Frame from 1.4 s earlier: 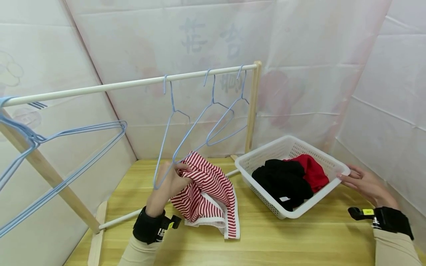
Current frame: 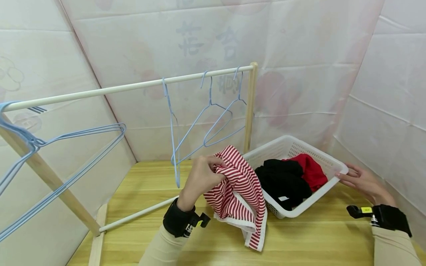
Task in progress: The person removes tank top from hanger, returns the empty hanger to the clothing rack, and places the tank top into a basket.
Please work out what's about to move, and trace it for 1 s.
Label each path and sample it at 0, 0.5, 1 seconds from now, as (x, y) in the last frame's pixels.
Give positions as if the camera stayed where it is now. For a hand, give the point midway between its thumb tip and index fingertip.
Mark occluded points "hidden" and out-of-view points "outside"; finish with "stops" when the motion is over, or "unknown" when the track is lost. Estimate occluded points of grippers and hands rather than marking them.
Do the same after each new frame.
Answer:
red and white striped tank top: (237, 192) (248, 187) (260, 180)
left hand: (226, 174) (241, 165) (255, 154)

